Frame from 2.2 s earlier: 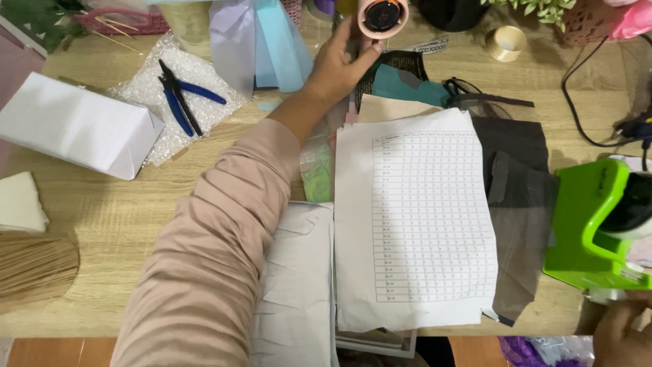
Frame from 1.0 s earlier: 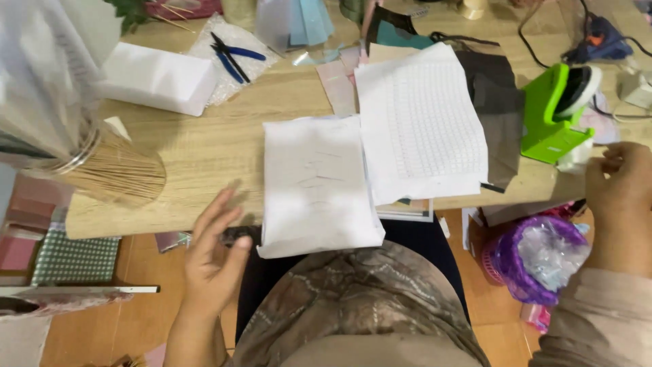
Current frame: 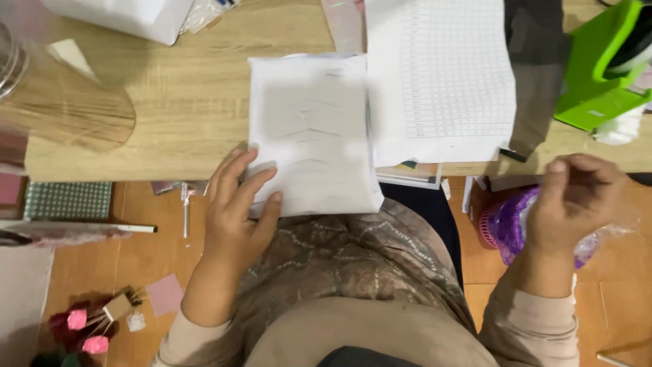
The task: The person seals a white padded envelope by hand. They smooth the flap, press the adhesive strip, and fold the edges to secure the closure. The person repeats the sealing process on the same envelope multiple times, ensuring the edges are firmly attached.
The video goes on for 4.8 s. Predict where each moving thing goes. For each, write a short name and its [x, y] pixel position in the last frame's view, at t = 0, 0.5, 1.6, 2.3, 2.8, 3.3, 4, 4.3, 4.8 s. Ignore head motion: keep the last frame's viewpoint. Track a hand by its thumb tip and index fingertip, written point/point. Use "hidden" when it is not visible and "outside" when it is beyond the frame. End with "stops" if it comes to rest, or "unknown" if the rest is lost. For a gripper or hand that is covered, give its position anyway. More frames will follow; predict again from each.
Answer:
left hand: [274, 191]/[273, 173] [300, 216]/[298, 196] [263, 216]/[259, 193] [260, 219]/[257, 196] [261, 223]/[262, 214] [259, 217]/[260, 217] [258, 214]/[256, 217] [255, 214]/[256, 215] [270, 226]/[268, 219]
right hand: [561, 164]/[577, 165] [370, 216]/[381, 183] [369, 215]/[378, 191] [368, 215]/[381, 191] [367, 214]/[381, 181] [361, 206]/[361, 188] [360, 206]/[358, 189] [362, 205]/[368, 176] [358, 203]/[366, 180]

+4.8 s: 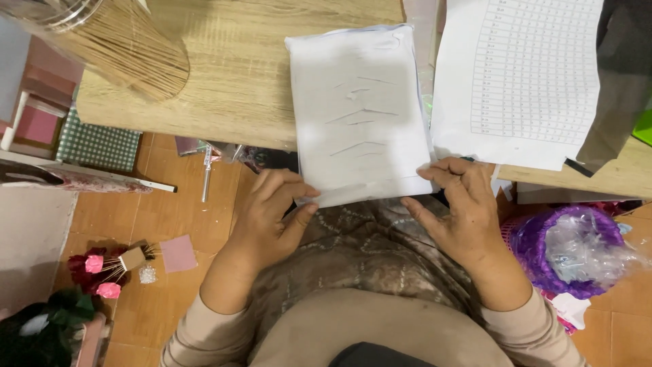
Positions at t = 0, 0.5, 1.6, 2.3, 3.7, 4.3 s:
left hand: [316, 203]/[315, 196] [363, 178]/[373, 168] [351, 174]/[371, 165] [355, 175]/[372, 164] [345, 183]/[355, 174] [375, 191]/[384, 182]
right hand: [407, 194]/[423, 171] [388, 196]/[394, 176] [392, 200]/[418, 178] [369, 202]/[383, 187] [378, 206]/[395, 163] [430, 189]/[466, 145]

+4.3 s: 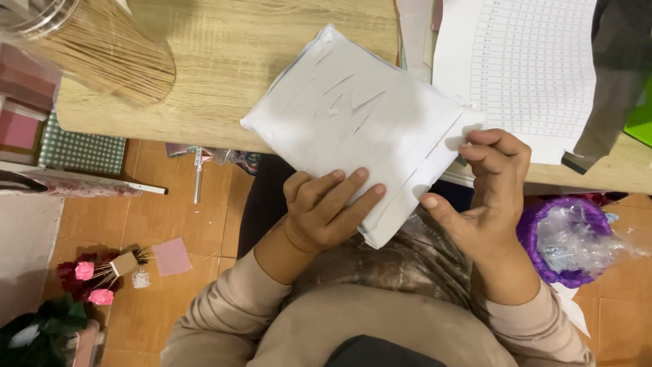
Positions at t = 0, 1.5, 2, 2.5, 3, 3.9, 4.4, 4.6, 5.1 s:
left hand: [372, 197]/[382, 188] [413, 191]/[400, 200] [414, 188]/[393, 209] [415, 190]/[394, 208] [415, 187]/[412, 194] [422, 190]/[418, 193] stops
right hand: [429, 194]/[464, 149] [438, 166]/[451, 143] [438, 154]/[449, 168] [440, 144]/[448, 162] [442, 153]/[440, 144] [434, 145]/[441, 150] [435, 148]/[439, 149] [433, 151]/[435, 152] [427, 147]/[435, 149]

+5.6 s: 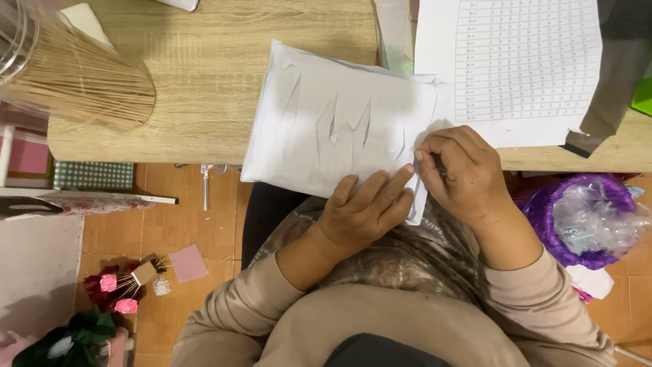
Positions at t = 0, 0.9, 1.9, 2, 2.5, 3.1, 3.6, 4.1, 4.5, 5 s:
left hand: [405, 189]/[405, 195] [410, 192]/[404, 195] [409, 200]/[424, 188] [409, 202]/[425, 187] [404, 206]/[421, 189] [395, 213]/[400, 218] [394, 214]/[390, 220] [401, 213]/[392, 216] [401, 222]/[391, 219] [405, 221]/[399, 225]
right hand: [420, 147]/[425, 152] [442, 144]/[441, 147] [466, 149]/[464, 154] [467, 149]/[465, 154] [453, 176]/[454, 163] [413, 220]/[422, 206] [414, 220]/[436, 212] [417, 222]/[424, 208] [424, 223]/[427, 218] [431, 231]/[441, 230]

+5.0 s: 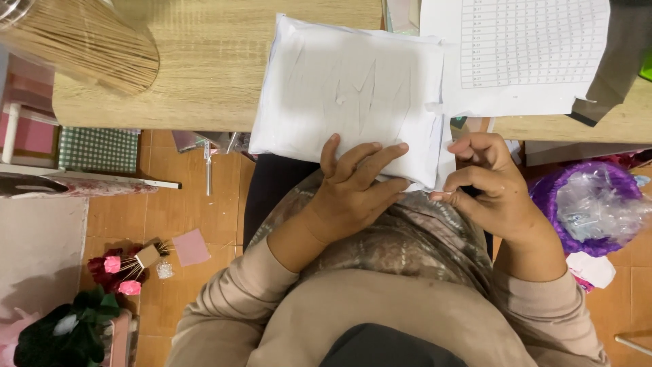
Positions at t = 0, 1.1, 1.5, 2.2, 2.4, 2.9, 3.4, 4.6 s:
white padded envelope: [350, 102] [352, 104] [358, 105] [352, 141] [360, 145] [392, 171] [415, 165] [410, 192]
left hand: [408, 183]/[401, 188] [405, 188]/[407, 184] [361, 160]/[356, 146] [306, 180]/[279, 132] [313, 200]/[286, 155] [329, 213]/[320, 173] [346, 211]/[339, 164] [318, 212]/[310, 157]
right hand: [434, 197]/[444, 194] [443, 162]/[465, 142] [450, 160]/[453, 149] [439, 179]/[479, 160] [455, 190]/[551, 139] [523, 163]/[630, 136] [576, 137]/[641, 130] [606, 112]/[573, 146]

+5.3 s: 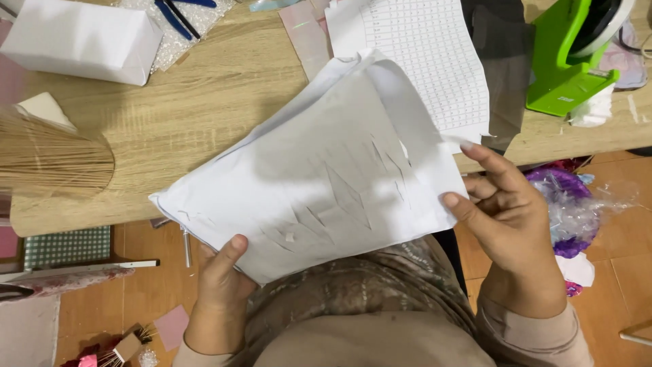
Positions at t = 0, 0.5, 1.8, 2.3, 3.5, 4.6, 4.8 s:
white padded envelope: [321, 183] [314, 162] [288, 121] [274, 124] [291, 113] [282, 119] [279, 120]
left hand: [240, 237]/[221, 192] [238, 229]/[221, 189] [236, 136]/[178, 114] [253, 107]/[249, 75] [249, 112]/[245, 83] stops
right hand: [447, 204]/[466, 145] [447, 191]/[467, 146] [337, 195]/[345, 156] [291, 181]/[278, 149] [284, 162]/[263, 157] [297, 172]/[284, 152] [297, 172]/[282, 154]

